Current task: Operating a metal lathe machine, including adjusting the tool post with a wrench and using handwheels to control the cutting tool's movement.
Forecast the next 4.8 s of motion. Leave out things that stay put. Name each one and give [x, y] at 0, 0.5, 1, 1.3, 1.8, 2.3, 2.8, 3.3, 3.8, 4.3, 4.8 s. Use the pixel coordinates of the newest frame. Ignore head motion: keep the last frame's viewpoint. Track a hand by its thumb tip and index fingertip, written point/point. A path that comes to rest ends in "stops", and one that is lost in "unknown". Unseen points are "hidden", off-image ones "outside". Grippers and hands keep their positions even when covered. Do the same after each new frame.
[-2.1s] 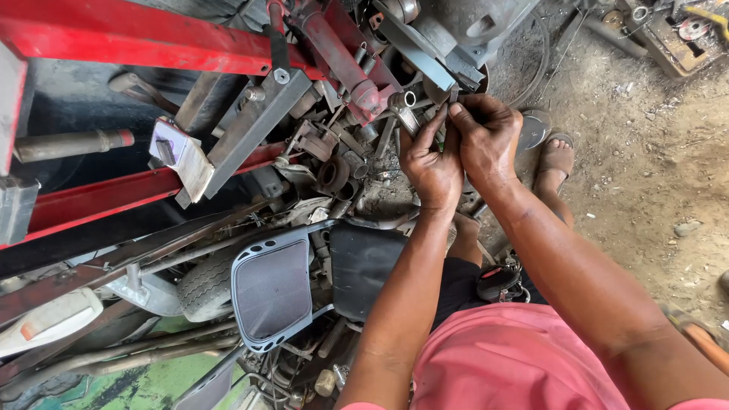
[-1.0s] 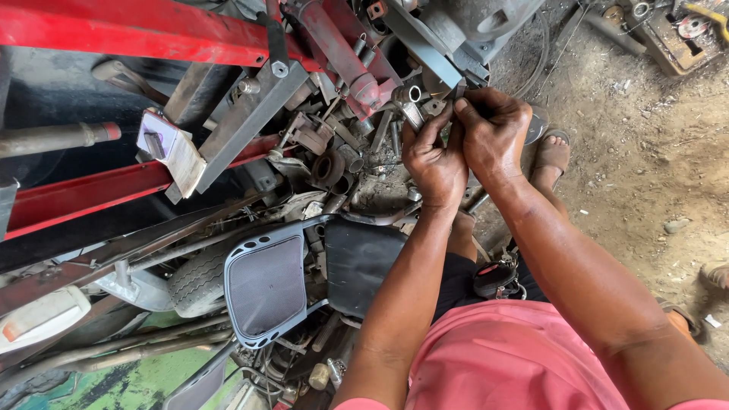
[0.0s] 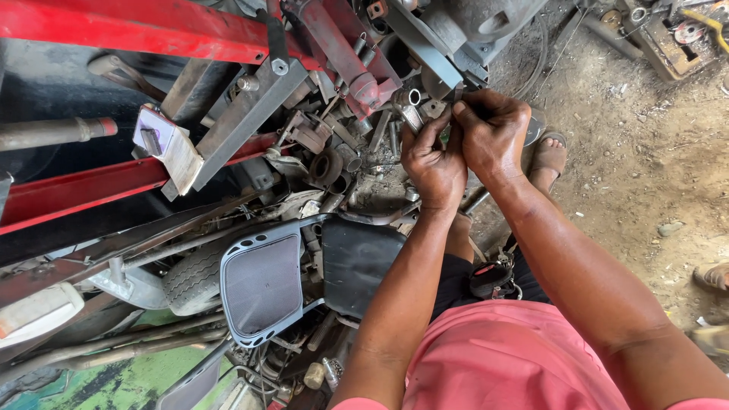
metal socket wrench: [411, 114] [412, 113] [411, 110] [411, 111] [410, 114] [410, 114] [410, 115] [411, 115] [412, 113] [411, 111] [428, 135]
lathe cutting tool bit: [458, 96] [458, 95] [460, 92] [459, 93] [458, 94] [457, 94] [458, 94] [458, 94] [459, 92] [460, 92] [477, 118]
left hand: [466, 116]/[457, 112] [471, 114]/[463, 110] [467, 111]/[458, 107] [464, 111]/[457, 107] [470, 111]/[460, 107] [463, 114]/[454, 110] [462, 115]/[455, 110] [465, 113]/[456, 109] [470, 111]/[461, 107] [464, 111]/[457, 108] [469, 130]/[466, 130]
right hand: [452, 105]/[452, 102] [453, 103]/[452, 100] [454, 102]/[454, 99] [454, 103]/[453, 100] [453, 105]/[453, 102] [452, 107]/[453, 102] [453, 106]/[453, 104] [453, 107]/[452, 102] [454, 104]/[453, 101] [455, 102]/[454, 99] [465, 128]/[473, 123]

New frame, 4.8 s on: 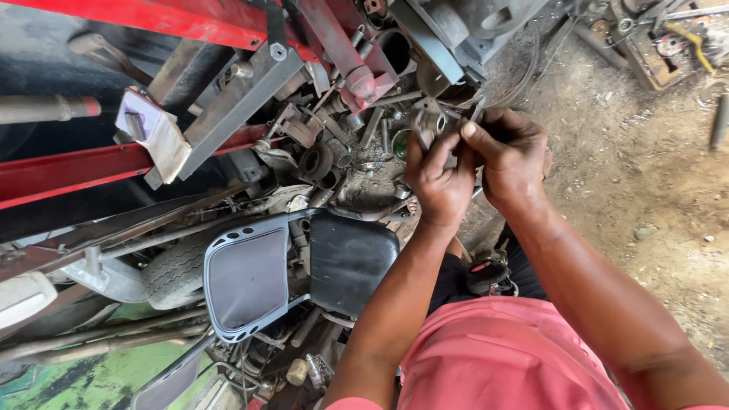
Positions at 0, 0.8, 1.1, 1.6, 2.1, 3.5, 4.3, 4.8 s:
metal socket wrench: [428, 128] [475, 232] [501, 235] [472, 158] [475, 136] [470, 126] stops
lathe cutting tool bit: [476, 113] [561, 166] [578, 159] [488, 89] [481, 83] [481, 78] stops
left hand: [469, 124]/[466, 124] [514, 192]/[506, 187] [533, 185]/[527, 177] [499, 114]/[492, 114] [492, 88]/[482, 92] stops
right hand: [463, 123]/[471, 119] [553, 173]/[542, 156] [576, 170]/[561, 150] [492, 113]/[487, 103] [489, 87]/[489, 87] [489, 74]/[483, 74] stops

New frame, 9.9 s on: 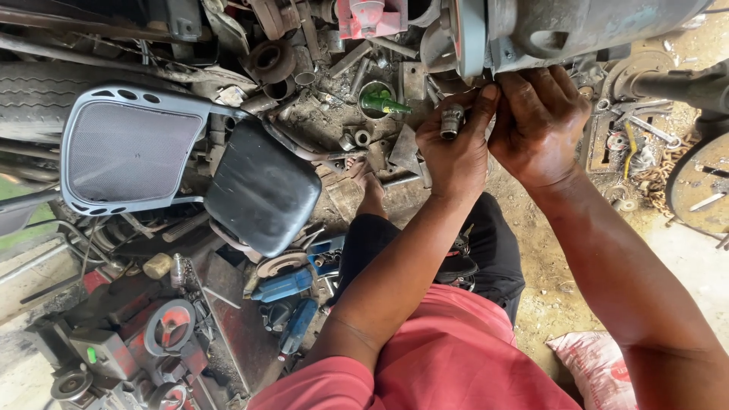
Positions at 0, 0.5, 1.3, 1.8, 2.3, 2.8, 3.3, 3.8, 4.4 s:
metal socket wrench: [451, 121] [457, 200] [446, 166] [436, 134] [435, 129] [437, 126] [437, 126] [438, 125] [425, 166]
lathe cutting tool bit: [489, 77] [510, 150] [499, 132] [485, 90] [484, 86] [483, 84] [483, 84] [484, 83] [468, 126]
left hand: [490, 94]/[485, 90] [506, 177]/[499, 160] [499, 143]/[489, 136] [478, 104]/[470, 95] [478, 101]/[466, 90] [478, 99]/[466, 85] [478, 99]/[468, 84] [480, 98]/[470, 86] [466, 147]/[461, 134]
right hand: [505, 80]/[495, 73] [514, 148]/[512, 162] [502, 142]/[501, 133] [499, 87]/[490, 81] [495, 88]/[490, 80] [498, 86]/[492, 80] [499, 85]/[493, 87] [496, 83]/[495, 88] [479, 130]/[485, 120]

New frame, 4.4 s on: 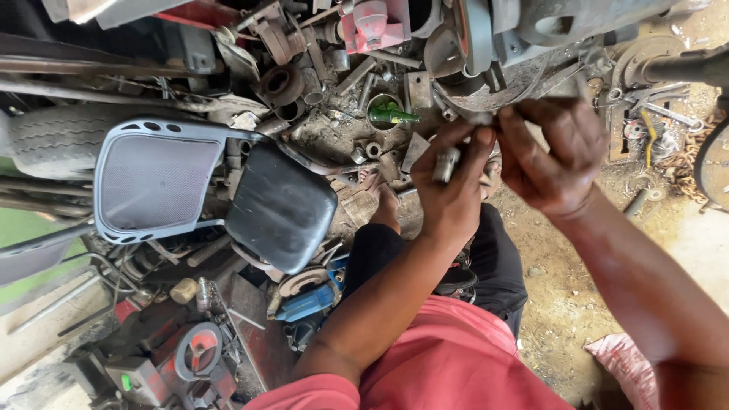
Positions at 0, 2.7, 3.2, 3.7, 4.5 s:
metal socket wrench: [447, 163] outside hidden hidden hidden
left hand: [487, 139]/[480, 127] outside unknown
right hand: [499, 121]/[504, 111] outside unknown

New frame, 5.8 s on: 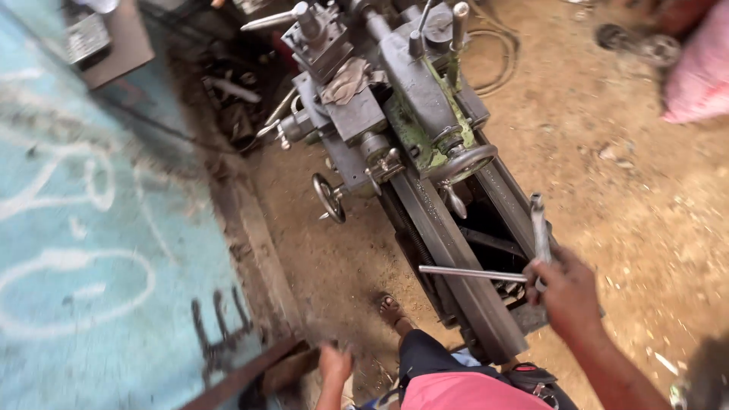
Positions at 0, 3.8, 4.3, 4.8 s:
lathe cutting tool bit: hidden outside [346, 13] [342, 10]
left hand: [350, 346]/[330, 342] outside/[351, 4] [346, 2]/[360, 7] outside/[347, 10]

